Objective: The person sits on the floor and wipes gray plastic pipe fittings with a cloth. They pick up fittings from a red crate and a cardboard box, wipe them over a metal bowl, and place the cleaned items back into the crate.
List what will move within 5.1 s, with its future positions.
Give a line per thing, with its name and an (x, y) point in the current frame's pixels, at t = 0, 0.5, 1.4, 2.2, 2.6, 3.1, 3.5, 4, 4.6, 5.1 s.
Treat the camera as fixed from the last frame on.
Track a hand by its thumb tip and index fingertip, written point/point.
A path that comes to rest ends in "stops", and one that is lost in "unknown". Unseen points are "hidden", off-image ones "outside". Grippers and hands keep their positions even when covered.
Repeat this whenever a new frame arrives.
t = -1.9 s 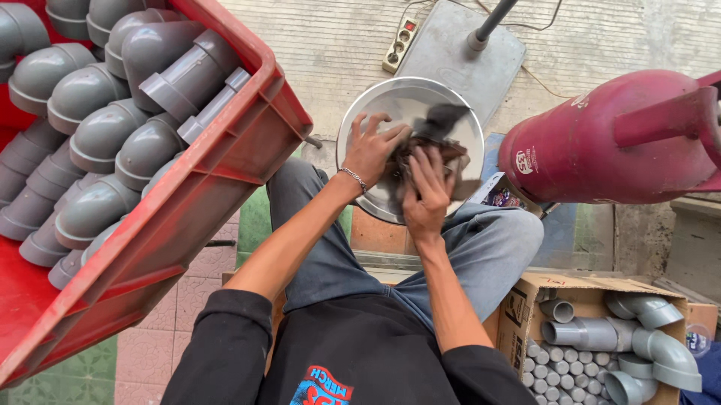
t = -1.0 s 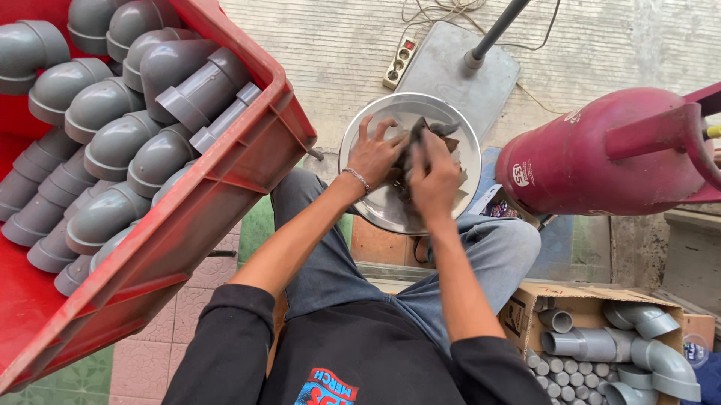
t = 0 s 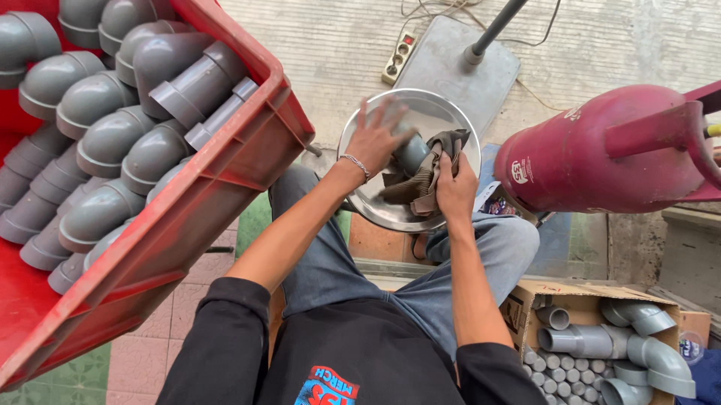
brown cloth: (429, 175) (417, 189) (428, 169) (424, 178) stops
left hand: (390, 149)/(414, 130) (427, 160)/(403, 133) (404, 163)/(410, 151) (407, 162)/(417, 141) (402, 183)/(417, 146) (400, 175)/(414, 143) (398, 172)/(418, 147) (407, 180)/(418, 142) (404, 179)/(420, 144) (407, 160)/(422, 145)
right hand: (448, 152)/(443, 151) (439, 173)/(435, 163) (441, 133)/(440, 118) (436, 180)/(432, 166) (450, 158)/(448, 133) (442, 142)/(443, 130) (448, 143)/(447, 133) (434, 173)/(454, 151) (431, 177)/(444, 158) (436, 146)/(439, 136)

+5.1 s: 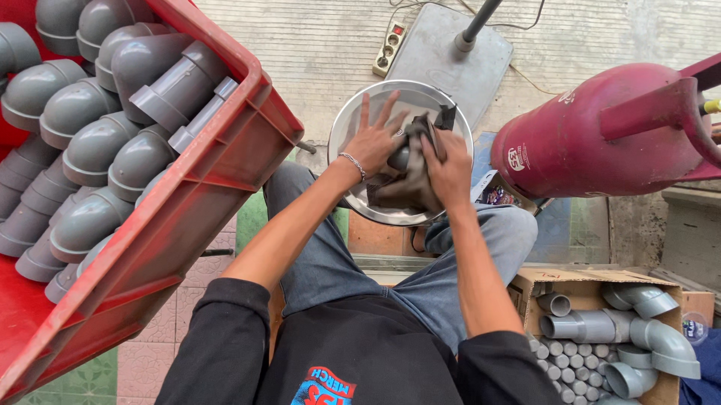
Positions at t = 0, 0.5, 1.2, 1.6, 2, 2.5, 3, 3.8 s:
brown cloth: (415, 171) (415, 169) (412, 170) (410, 173) (414, 164) (409, 176) (399, 150) (414, 174)
gray plastic pipe elbow: (399, 155) (404, 145) (405, 143) (400, 146) (403, 141) (399, 146) (390, 130) (407, 139)
left hand: (396, 153)/(410, 138) (393, 154)/(403, 146) (393, 158)/(404, 146) (397, 166)/(399, 137) (389, 155)/(406, 147) (401, 165)/(399, 138) (388, 158)/(387, 127) (385, 180)/(398, 120)
right hand: (422, 138)/(425, 127) (411, 132)/(421, 140) (415, 134)/(431, 155) (416, 167)/(426, 150) (412, 135)/(421, 149) (415, 165)/(430, 147) (406, 124)/(402, 106) (419, 175)/(414, 161)

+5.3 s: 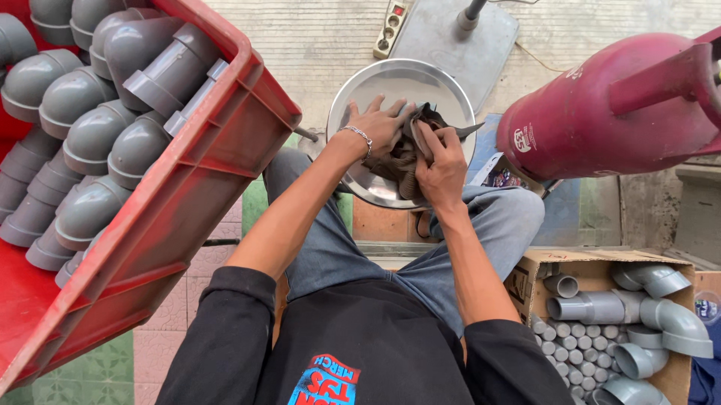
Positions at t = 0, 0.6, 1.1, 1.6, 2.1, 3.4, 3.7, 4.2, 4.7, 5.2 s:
brown cloth: (406, 155) (407, 177) (413, 187) (408, 182) (430, 184) (421, 143) (432, 149) (438, 153) (405, 122) (412, 106)
gray plastic pipe elbow: (400, 118) (412, 120) (409, 120) (408, 119) (418, 125) (402, 123) (412, 129) (411, 141) (391, 142) (391, 147)
left hand: (397, 132)/(413, 107) (407, 129)/(413, 107) (406, 131)/(406, 102) (408, 123)/(410, 99) (421, 144)/(395, 123) (393, 129)/(390, 119) (397, 143)/(392, 117) (393, 165)/(391, 121) (379, 158)/(382, 124) (367, 162)/(370, 127)
right hand: (421, 141)/(419, 122) (427, 168)/(418, 141) (435, 162)/(435, 140) (424, 165)/(416, 145) (451, 166)/(462, 148) (438, 142)/(414, 134) (445, 130)/(429, 117) (436, 135)/(431, 115) (406, 158)/(397, 141) (405, 119)/(413, 96)

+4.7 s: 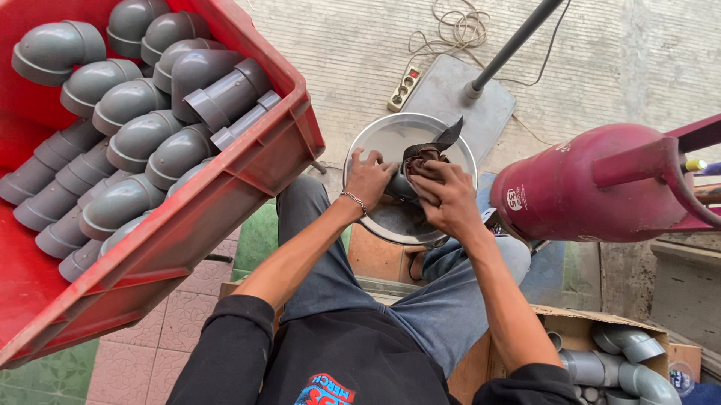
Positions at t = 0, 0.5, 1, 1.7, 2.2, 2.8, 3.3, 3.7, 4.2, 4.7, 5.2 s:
brown cloth: (426, 163) (437, 151) (439, 163) stops
gray plastic pipe elbow: (401, 182) (402, 186) (383, 189) (173, 159) outside (12, 201) (21, 198) (29, 188) (24, 188) (53, 198) (88, 210)
left hand: (388, 195)/(394, 166) (379, 197)/(387, 165) (373, 204)/(377, 171) (241, 168)/(220, 123) (43, 191)/(12, 159) (71, 216)/(54, 189) (77, 215)/(55, 193) (84, 206)/(69, 179) (76, 202)/(58, 171) (154, 144)/(139, 110) (419, 181)/(432, 159)
right hand: (418, 197)/(412, 180) (421, 162)/(430, 144) (387, 205)/(386, 173) (254, 174)/(210, 121) (44, 190)/(2, 146) (82, 203)/(54, 182) (91, 200)/(71, 181) (104, 190)/(86, 172) (102, 189)/(74, 172) (142, 150)/(109, 113) (418, 206)/(429, 161)

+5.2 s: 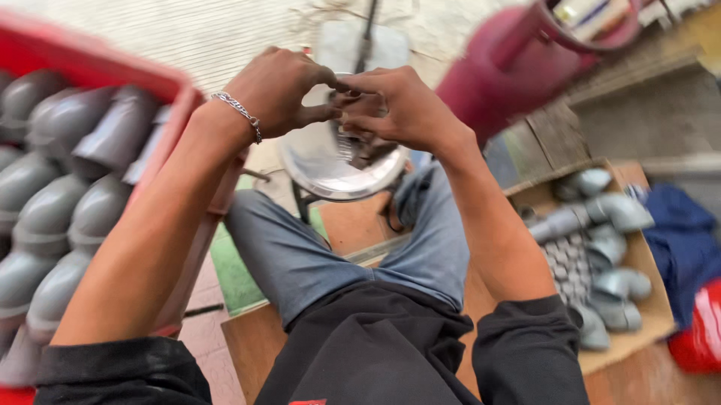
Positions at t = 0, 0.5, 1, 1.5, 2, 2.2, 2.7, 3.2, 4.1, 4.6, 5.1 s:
brown cloth: (366, 129) (366, 129) (366, 129) (366, 129) (366, 129) (366, 129) (366, 129) (366, 129) (335, 124) (345, 124) (329, 139)
gray plastic pipe elbow: (620, 210) (620, 210) (634, 211) (622, 217) (636, 214) (605, 189) (421, 132) (328, 151) (312, 147) (319, 149) (317, 152)
left hand: (337, 111)/(339, 88) (522, 209)/(529, 197) (591, 224)/(601, 209) (610, 213)/(621, 204) (605, 218)/(630, 199) (577, 196)/(606, 168) (417, 153)/(412, 117) (326, 176)/(312, 139) (331, 158)/(304, 138) (332, 165)/(312, 138) (316, 155)/(313, 143)
right hand: (345, 129)/(333, 83) (539, 217)/(548, 194) (626, 224)/(641, 210) (620, 222)/(646, 212) (636, 223)/(663, 207) (604, 201)/(633, 178) (427, 157)/(434, 120) (334, 159)/(341, 138) (331, 156)/(330, 141) (314, 118)/(318, 120) (318, 135)/(317, 127)

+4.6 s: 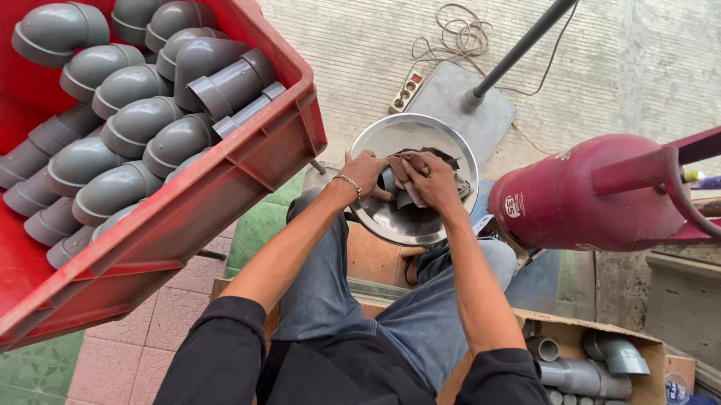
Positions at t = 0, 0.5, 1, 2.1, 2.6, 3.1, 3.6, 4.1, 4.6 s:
brown cloth: (426, 174) (405, 179) (406, 189) (433, 189) (434, 193) (450, 206) (437, 190) (435, 193) (424, 202)
gray plastic pipe elbow: (390, 180) (386, 180) (392, 178) (408, 194) (409, 193) (413, 196) (407, 194) (407, 193) (401, 189)
left hand: (394, 202)/(389, 168) (384, 183)/(387, 171) (385, 187)/(395, 165) (394, 208)/(403, 174) (395, 208)/(402, 174) (396, 209)/(403, 173) (394, 209)/(404, 173) stops
right hand: (403, 159)/(406, 162) (398, 175)/(401, 167) (401, 185)/(406, 177) (432, 180)/(432, 170) (447, 191)/(438, 183) (446, 207)/(475, 173) (435, 201)/(443, 160) (430, 182)/(436, 159) (417, 178)/(415, 167)

